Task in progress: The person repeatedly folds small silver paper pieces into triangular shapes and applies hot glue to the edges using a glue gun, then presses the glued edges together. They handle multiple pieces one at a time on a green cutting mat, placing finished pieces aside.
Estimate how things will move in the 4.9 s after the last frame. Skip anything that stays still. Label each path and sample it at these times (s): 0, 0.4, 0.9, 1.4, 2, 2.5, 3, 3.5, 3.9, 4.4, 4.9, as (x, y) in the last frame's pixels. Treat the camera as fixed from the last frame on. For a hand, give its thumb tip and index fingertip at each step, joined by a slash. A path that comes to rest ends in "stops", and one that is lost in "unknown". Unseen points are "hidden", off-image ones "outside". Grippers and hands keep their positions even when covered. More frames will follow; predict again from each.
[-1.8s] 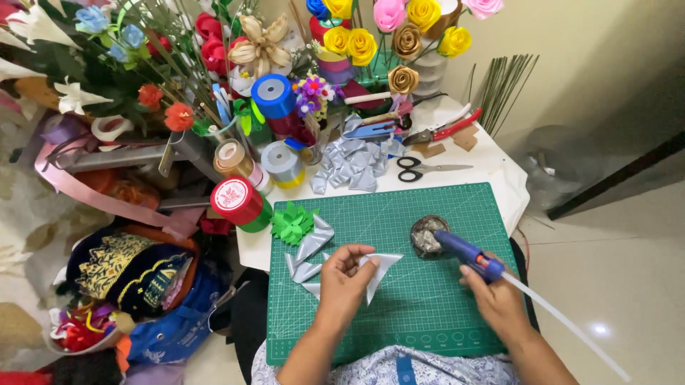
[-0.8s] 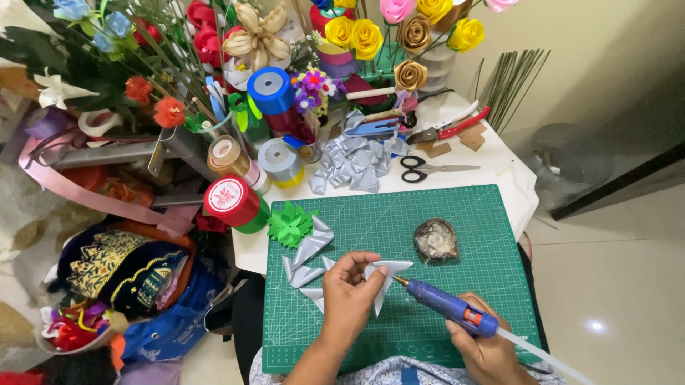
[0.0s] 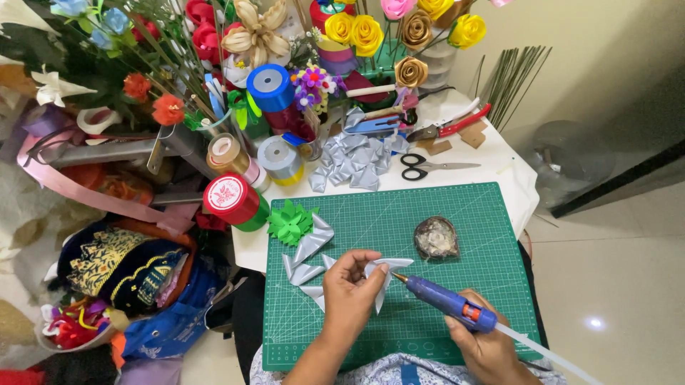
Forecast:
blue hot glue gun: (449, 303) (448, 305) (441, 311) (440, 310) (470, 251) (464, 251) stops
folded silver triangle piece: (386, 271) (384, 269) (384, 269) (384, 269) (376, 264) (374, 263) (386, 269) (392, 268) (392, 267) (397, 267) (399, 273)
left hand: (385, 265)/(380, 257) (380, 264)/(376, 256) (381, 264)/(376, 256) (381, 263)/(376, 257) (372, 259)/(364, 247) (373, 259)/(363, 247) (386, 264)/(375, 253) (393, 281)/(375, 252) (394, 279)/(372, 251) (397, 282)/(373, 251) (397, 286)/(372, 249)
right hand: (447, 316)/(447, 310) (446, 320)/(450, 320) (440, 326)/(439, 319) (440, 324)/(441, 320) (467, 263)/(471, 262) (473, 284)/(501, 271) (408, 310)/(409, 298) (407, 302)/(400, 289) (405, 292)/(404, 286) (404, 285)/(408, 291) (406, 288)/(410, 291)

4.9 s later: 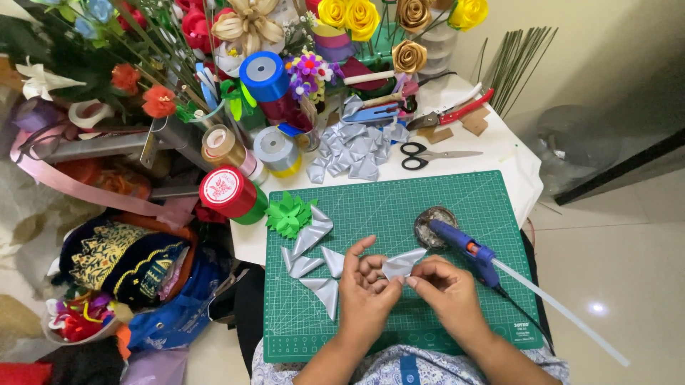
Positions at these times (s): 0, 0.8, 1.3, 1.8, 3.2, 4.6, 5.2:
folded silver triangle piece: (401, 264) (406, 266) (407, 269) (406, 270) (402, 301) (400, 293) (391, 291)

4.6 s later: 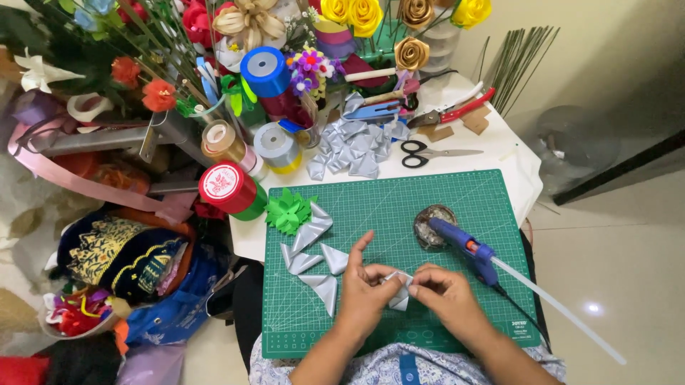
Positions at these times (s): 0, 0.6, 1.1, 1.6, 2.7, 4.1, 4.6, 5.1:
folded silver triangle piece: (399, 291) (391, 288) (399, 275) (399, 275) (407, 266) hidden hidden hidden
left hand: (403, 276)/(372, 233) (397, 281)/(370, 238) (404, 289)/(373, 239) (402, 286)/(375, 239) (395, 280)/(364, 234) (318, 272)/(283, 243) (362, 273)/(345, 241) (370, 272)/(345, 237)
right hand: (408, 288)/(410, 292) (414, 279)/(403, 284) (418, 275)/(415, 278) (407, 281)/(410, 289) (420, 272)/(420, 279) (361, 156)/(372, 148) (369, 278)/(363, 272) (376, 277)/(373, 277)

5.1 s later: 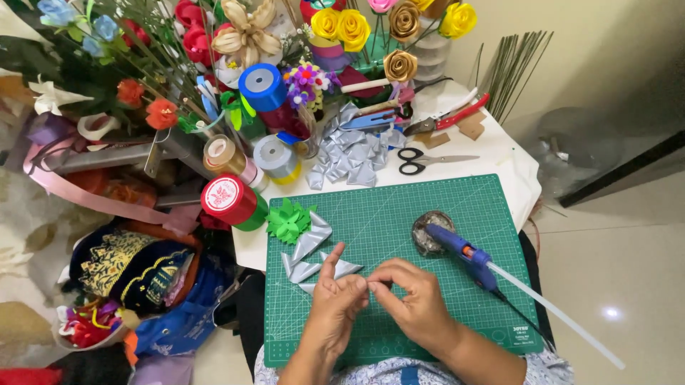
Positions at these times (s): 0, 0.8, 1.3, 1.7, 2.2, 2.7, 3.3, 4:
left hand: (365, 280)/(342, 245) (369, 282)/(353, 251) (372, 283)/(348, 249) (376, 289)/(365, 259) (345, 275)/(349, 261) (369, 282)/(369, 277) (344, 283)/(345, 306) (349, 279)/(354, 277)
right hand: (369, 284)/(366, 284) (373, 286)/(368, 283) (377, 286)/(378, 292) (378, 282)/(379, 287) (390, 267)/(378, 279) (392, 274)/(369, 278) (394, 279)/(365, 274) (401, 275)/(369, 276)

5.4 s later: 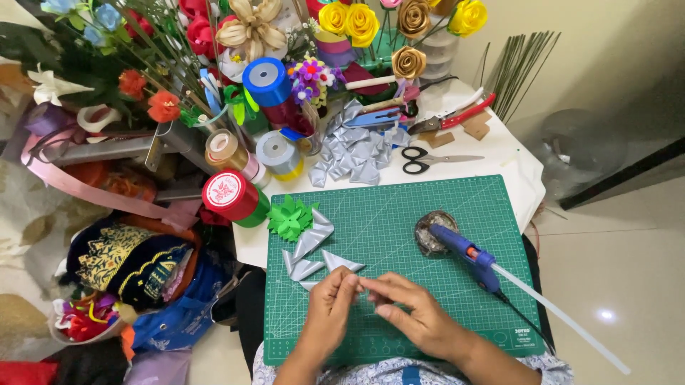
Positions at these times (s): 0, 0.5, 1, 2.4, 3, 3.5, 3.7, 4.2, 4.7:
folded silver triangle piece: (339, 262) (339, 262) (365, 265) (379, 299) (378, 279) (380, 271) (382, 271) (369, 264) (362, 262)
left hand: (355, 276)/(359, 295) (355, 281)/(336, 247) (368, 285)/(357, 262) (386, 291)/(385, 295) (378, 293)/(377, 291) (376, 284)/(371, 290) (379, 286)/(377, 290) (365, 275)/(363, 286) (363, 273)/(361, 286)
right hand: (381, 308)/(359, 282) (398, 276)/(414, 300) (380, 277)/(372, 256) (385, 281)/(383, 286) (396, 272)/(393, 269) (382, 285)/(384, 289) (384, 284)/(388, 292) (485, 291)/(507, 282) (467, 269)/(471, 266)

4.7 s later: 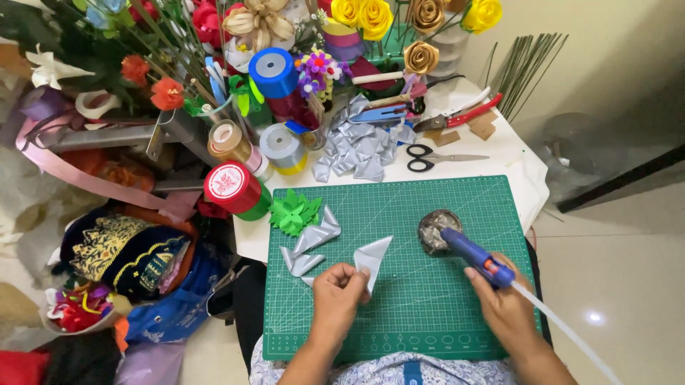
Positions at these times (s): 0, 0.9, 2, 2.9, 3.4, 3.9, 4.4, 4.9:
blue hot glue gun: (477, 257) (447, 299) (457, 283) (465, 250) stops
folded silver triangle piece: (370, 260) (383, 259) (380, 257) (373, 252) (396, 263) (397, 265) (404, 268) (405, 274)
left hand: (365, 270)/(363, 284) (379, 274)/(375, 289) (376, 272)/(373, 286) (372, 267)/(372, 278) (396, 280)/(390, 289) (398, 281)/(396, 286) (401, 283)/(398, 289) (396, 286)/(395, 286)
right hand: (470, 270)/(473, 266) (443, 313)/(445, 306) (452, 295)/(458, 298) (467, 307)/(474, 304) (405, 300)/(404, 291) (407, 289)/(409, 289) (406, 285)/(415, 291) (407, 287)/(405, 286)

